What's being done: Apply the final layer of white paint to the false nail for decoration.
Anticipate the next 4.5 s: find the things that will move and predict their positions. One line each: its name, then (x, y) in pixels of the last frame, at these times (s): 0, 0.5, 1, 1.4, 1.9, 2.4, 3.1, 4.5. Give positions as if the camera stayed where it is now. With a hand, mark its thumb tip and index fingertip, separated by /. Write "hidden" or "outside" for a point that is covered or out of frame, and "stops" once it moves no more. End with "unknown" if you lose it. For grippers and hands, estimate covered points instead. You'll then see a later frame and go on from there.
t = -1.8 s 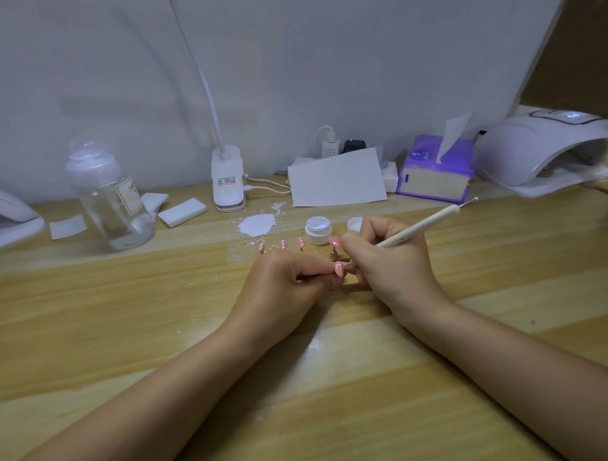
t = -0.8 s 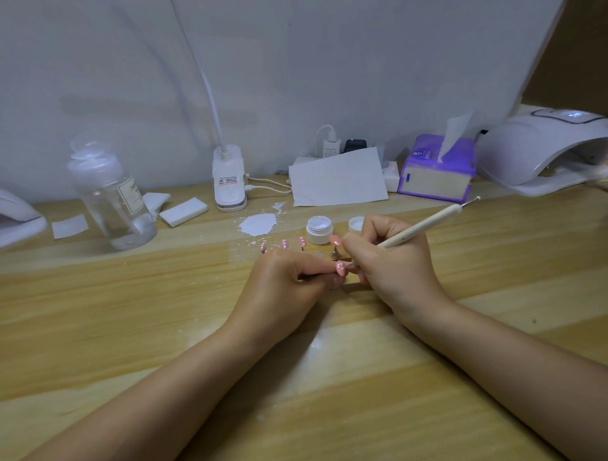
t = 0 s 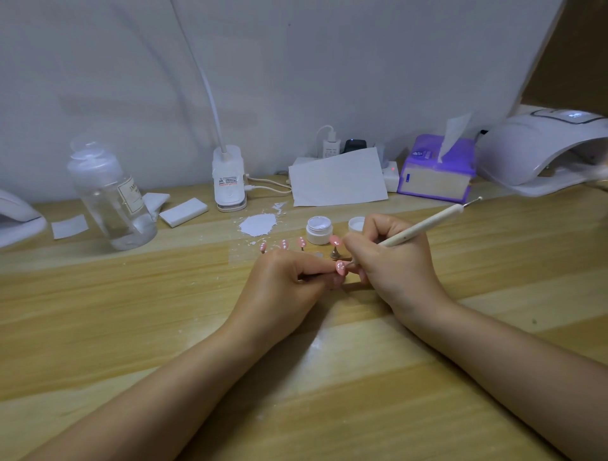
white dotting pen: (412, 230) (415, 235) (410, 233) (408, 234) (408, 233) (433, 211) (334, 184) (410, 233)
right hand: (336, 231)/(371, 252) (329, 239)/(360, 241) (330, 244)/(367, 252) (328, 245)/(366, 251) (331, 244)/(368, 253) (341, 189)/(377, 218) (302, 198)/(324, 206) (332, 239)/(367, 256)

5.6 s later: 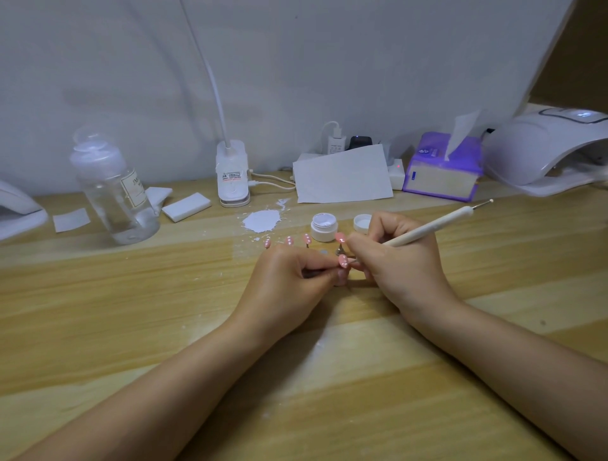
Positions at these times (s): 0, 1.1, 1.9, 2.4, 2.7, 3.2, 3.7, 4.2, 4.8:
white dotting pen: (420, 230) (420, 231) (424, 230) (421, 231) (421, 231) (447, 229) (447, 228) (442, 227) (439, 227)
small pink dotted false nail on holder: (343, 261) (344, 263) (345, 263) (345, 264) (345, 264) (346, 263) (323, 203) (328, 236) (326, 239)
left hand: (344, 269)/(353, 264) (340, 271)/(350, 269) (341, 270)/(353, 266) (342, 270)/(354, 266) (342, 269)/(352, 269) (343, 268)/(355, 267) (333, 211)/(338, 189) (328, 237)/(329, 209) (330, 243)/(326, 201)
right hand: (340, 236)/(374, 255) (340, 234)/(376, 251) (345, 229)/(377, 246) (344, 232)/(375, 249) (343, 232)/(376, 249) (366, 217)/(395, 240) (371, 214)/(394, 237) (366, 215)/(394, 234) (362, 215)/(388, 233)

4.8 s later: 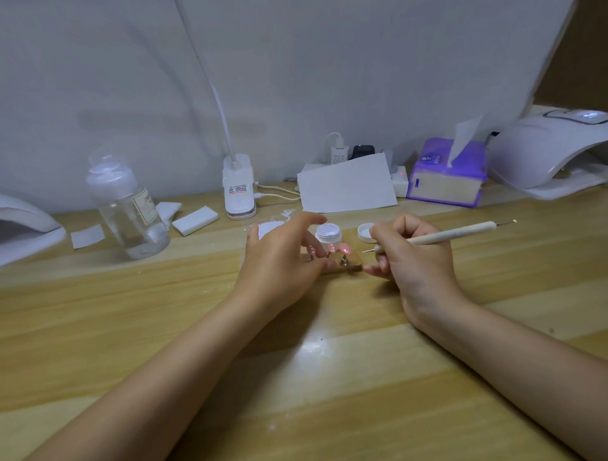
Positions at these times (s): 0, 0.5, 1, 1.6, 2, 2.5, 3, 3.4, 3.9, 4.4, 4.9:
white dotting pen: (441, 236) (439, 236) (442, 241) (408, 258) (419, 250) (389, 217) (409, 173) (361, 178) (342, 192) (348, 193) (351, 193)
larger pink false nail on holder: (344, 249) (344, 249) (344, 249) (348, 249) (351, 248) (340, 278) stops
left hand: (334, 254)/(329, 212) (345, 260)/(341, 221) (335, 256)/(340, 222) (354, 253)/(364, 227) (343, 249)/(366, 227) (346, 285)/(352, 285) stops
right hand: (365, 225)/(390, 244) (363, 227)/(389, 249) (389, 191)/(378, 230) (373, 210)/(363, 240) (377, 209)/(365, 237) (406, 175)/(388, 149) (383, 149)/(405, 138) (315, 173)/(338, 197) (320, 195)/(333, 210) (327, 194)/(338, 208) (328, 192)/(339, 208)

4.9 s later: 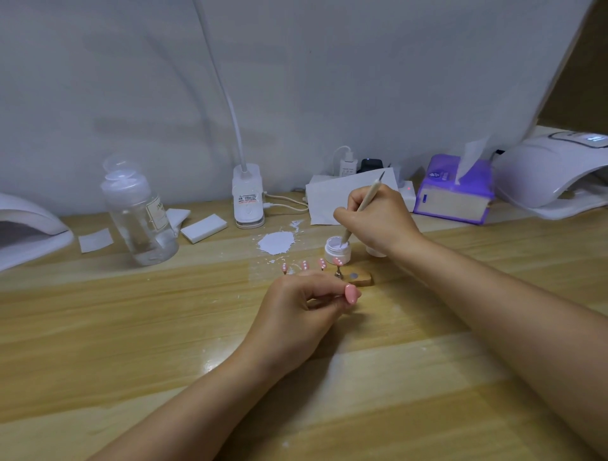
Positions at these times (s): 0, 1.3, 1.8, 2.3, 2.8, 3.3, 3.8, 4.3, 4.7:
white dotting pen: (362, 208) (422, 256) stops
right hand: (339, 206)/(350, 223) (347, 261)/(380, 278) stops

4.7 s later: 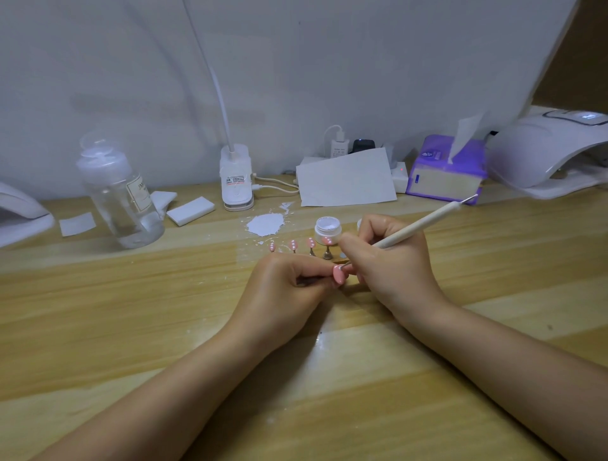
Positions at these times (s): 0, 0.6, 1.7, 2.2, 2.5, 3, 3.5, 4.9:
left hand: (336, 281)/(351, 277) (337, 279)/(350, 276) (336, 277)/(352, 274) (337, 279)/(352, 273) (336, 279)/(351, 277) (338, 278)/(352, 274) (338, 278)/(351, 272) (339, 277)/(355, 265)

